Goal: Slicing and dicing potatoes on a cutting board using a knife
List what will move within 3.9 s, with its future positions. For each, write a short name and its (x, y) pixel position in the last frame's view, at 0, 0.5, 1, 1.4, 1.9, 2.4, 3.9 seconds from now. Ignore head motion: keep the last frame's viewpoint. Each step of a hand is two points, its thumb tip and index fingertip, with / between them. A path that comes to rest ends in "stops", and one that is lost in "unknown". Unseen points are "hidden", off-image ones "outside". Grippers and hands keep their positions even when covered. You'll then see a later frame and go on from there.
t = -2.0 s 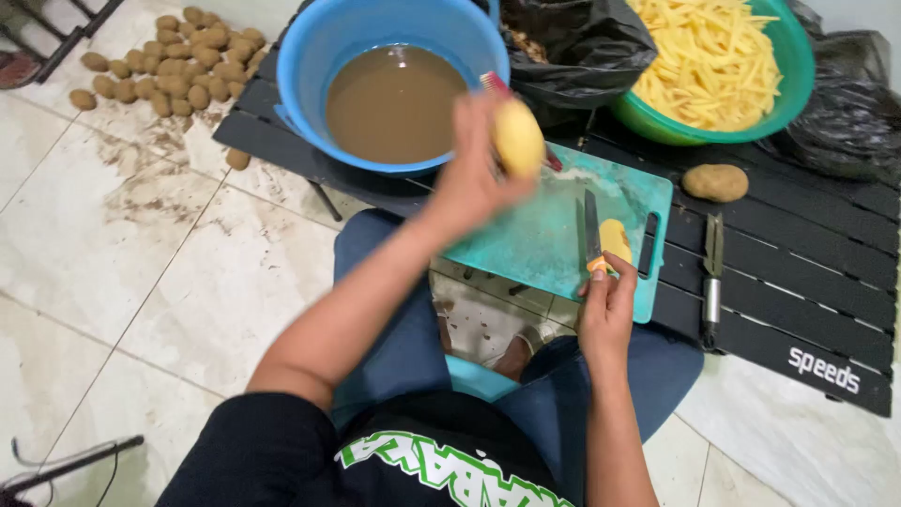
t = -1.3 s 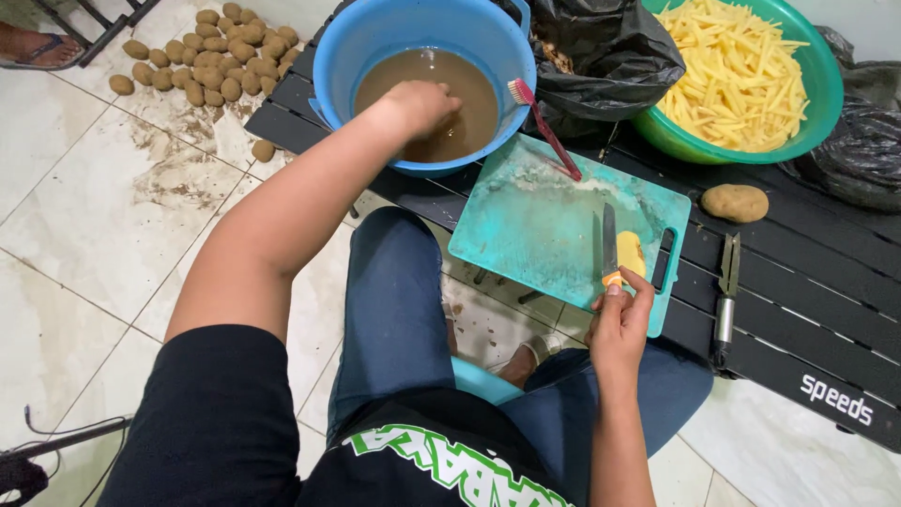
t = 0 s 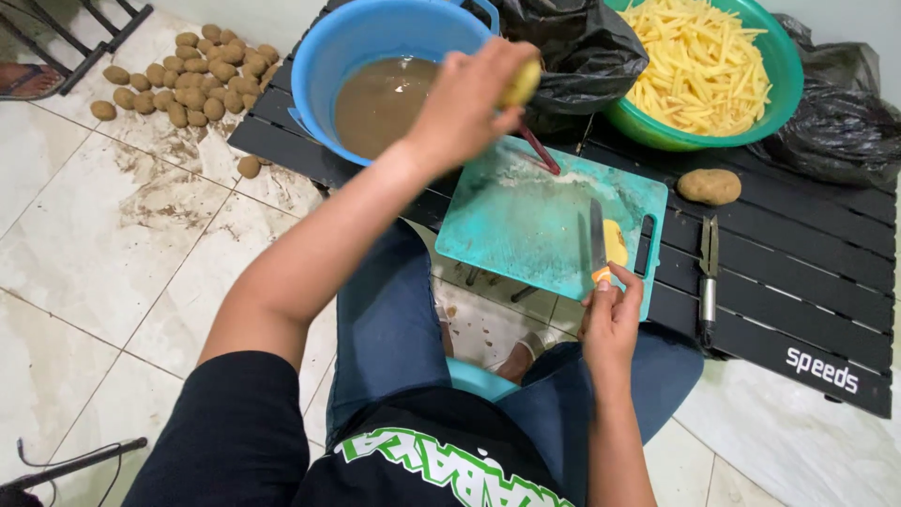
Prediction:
peeled potato: (520, 82) (526, 174) (502, 186) (504, 189) (529, 225) (536, 232) (538, 228)
orange-handled knife: (598, 255) (554, 267) (575, 278) (573, 276) (594, 274) (575, 263) (559, 235)
left hand: (512, 111)/(533, 51) (531, 202)/(538, 148) (512, 211)/(510, 163) (515, 212)/(512, 164) (539, 246)/(536, 205) (538, 263)/(536, 211) (541, 260)/(532, 210)
right hand: (603, 285)/(610, 267) (560, 290)/(562, 280) (586, 302)/(584, 290) (581, 304)/(579, 290) (596, 304)/(603, 287) (580, 288)/(582, 267) (566, 260)/(564, 239)

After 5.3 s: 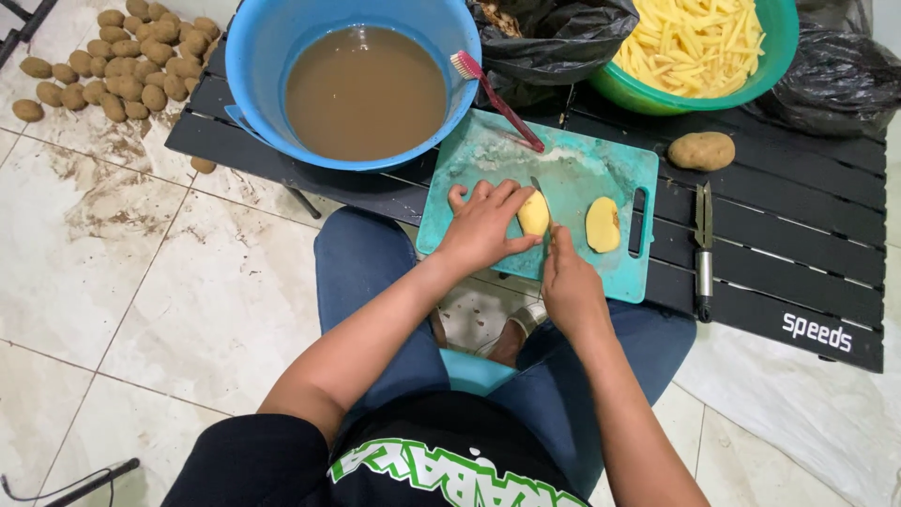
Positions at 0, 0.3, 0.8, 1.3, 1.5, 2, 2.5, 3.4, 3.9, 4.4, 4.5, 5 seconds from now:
orange-handled knife: (548, 223) (553, 252) (580, 256) (573, 278) (589, 263) (561, 238) (554, 234) (550, 240) (551, 247) (566, 292) (568, 290) (562, 243)
right hand: (550, 254)/(550, 226) (552, 291)/(558, 261) (591, 281)/(587, 259) (590, 292)/(582, 273) (601, 289)/(598, 265) (570, 265)/(566, 243) (556, 260)/(562, 271) (546, 257)/(552, 271) (550, 266)/(555, 278) (564, 318)/(567, 336) (569, 307)/(569, 328) (559, 269)/(566, 277)

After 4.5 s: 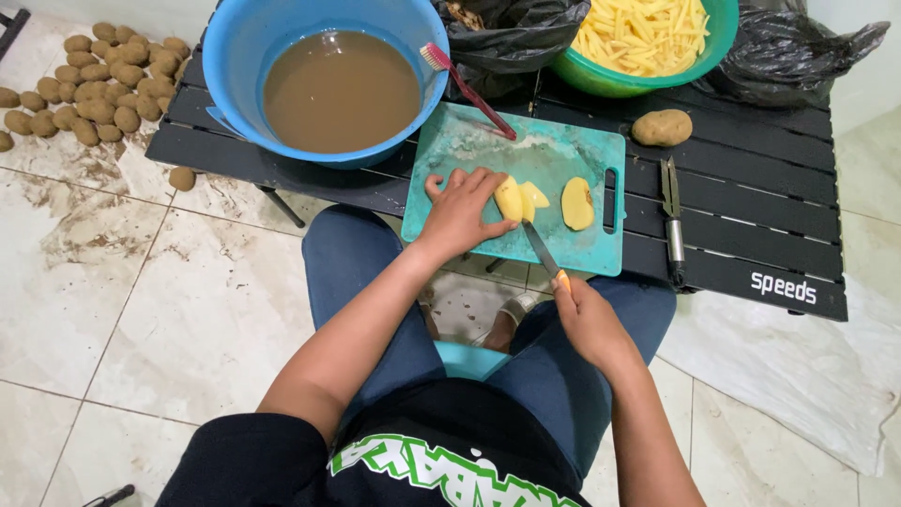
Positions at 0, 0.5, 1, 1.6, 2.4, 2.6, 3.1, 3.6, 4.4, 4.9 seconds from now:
orange-handled knife: (550, 265) (541, 219) (533, 217) (531, 215) (529, 224) (532, 239) (550, 245) (532, 222) stops
right hand: (553, 281)/(554, 302) (540, 243)/(547, 252) (532, 237)/(540, 250) (532, 234)/(539, 249) (527, 244)/(536, 255) (529, 258)/(536, 271) (551, 260)/(555, 283) (532, 242)/(541, 255) (532, 243)/(541, 256) (529, 249)/(539, 255)

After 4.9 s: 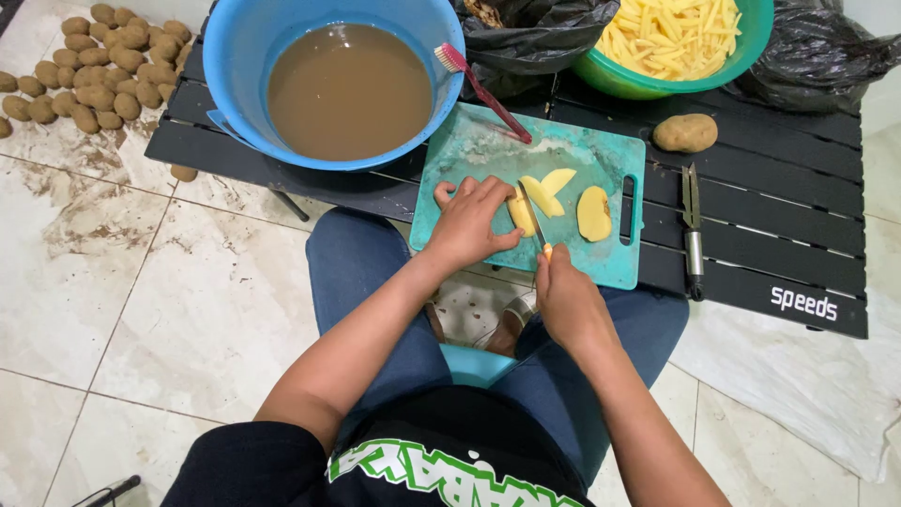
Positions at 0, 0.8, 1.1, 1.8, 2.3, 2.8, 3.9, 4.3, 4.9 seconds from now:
orange-handled knife: (541, 234) (537, 241) (547, 263) (540, 237) (535, 236) (532, 239) (563, 245) (557, 248) (534, 240)
right hand: (540, 260)/(549, 265) (534, 260)/(545, 263) (546, 286)/(551, 291) (538, 262)/(547, 275) (533, 260)/(540, 273) (525, 258)/(534, 271) (566, 254)/(564, 283) (570, 252)/(552, 281) (536, 261)/(539, 274)

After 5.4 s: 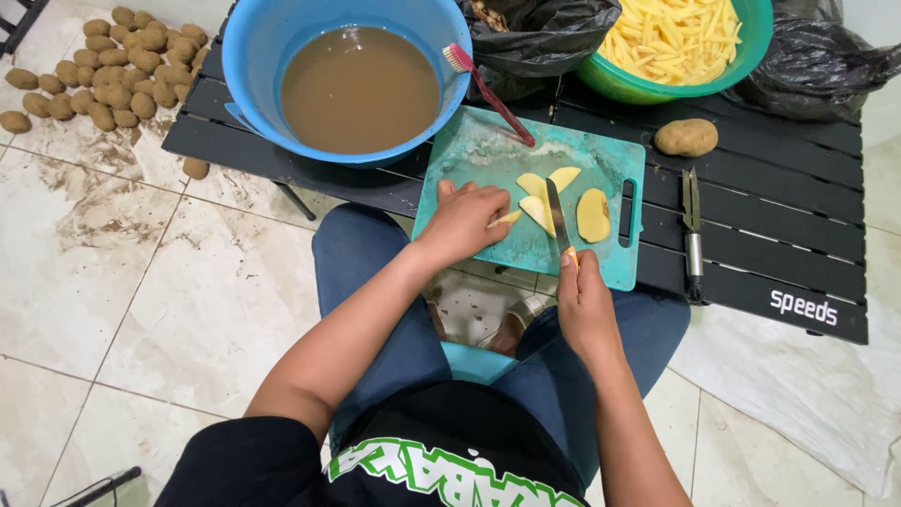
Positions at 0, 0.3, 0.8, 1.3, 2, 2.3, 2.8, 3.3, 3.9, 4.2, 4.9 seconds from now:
peeled potato: (505, 218) (497, 192) (498, 204) (505, 208) (502, 207) (502, 209) (494, 202) (480, 203) (505, 211) (487, 218) (494, 214)
orange-handled knife: (562, 234) (535, 244) (535, 240) (522, 232) (517, 232) (514, 240) (532, 265) (562, 238) (566, 247) (529, 252) (498, 261)
left hand: (505, 225)/(494, 220) (496, 206)/(486, 205) (497, 211)/(487, 211) (497, 213)/(498, 217) (495, 216)/(494, 218) (498, 222)/(492, 223) (492, 212)/(480, 211) (479, 217)/(462, 214) (498, 216)/(499, 208) (482, 229)/(487, 205) (477, 228)/(468, 227)
right hand: (570, 257)/(564, 273) (539, 261)/(538, 273) (542, 258)/(535, 271) (525, 252)/(523, 259) (517, 246)/(520, 264) (513, 250)/(520, 273) (537, 283)/(537, 309) (567, 255)/(560, 292) (572, 269)/(561, 300) (535, 271)/(530, 293) (500, 288)/(505, 291)

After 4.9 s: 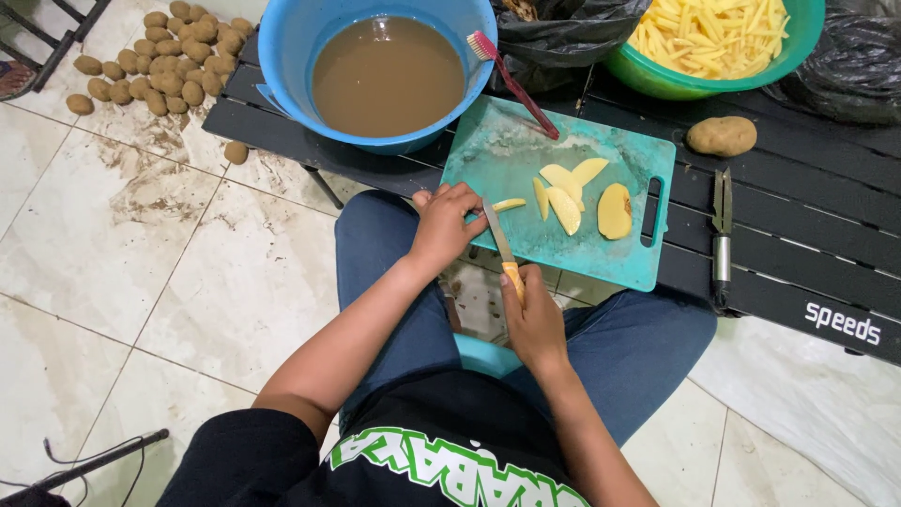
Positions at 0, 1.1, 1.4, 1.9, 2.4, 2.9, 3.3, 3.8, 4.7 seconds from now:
orange-handled knife: (505, 252) (546, 239) (547, 245) (564, 238) (528, 206) (523, 198) (525, 221) (551, 236) (518, 205)
left hand: (488, 219)/(479, 218) (495, 216)/(486, 214) (489, 198)/(488, 193) (500, 217)/(496, 196) (500, 204)/(500, 191) (503, 201)/(499, 192) (505, 200)/(499, 184) (498, 194)/(494, 186) (500, 186)/(490, 193)
right hand: (506, 279)/(512, 282) (540, 266)/(548, 270) (552, 274)/(549, 284) (581, 262)/(576, 260) (535, 222)/(536, 210) (528, 213)/(527, 204) (536, 242)/(535, 220) (558, 252)/(555, 243) (524, 217)/(522, 210)

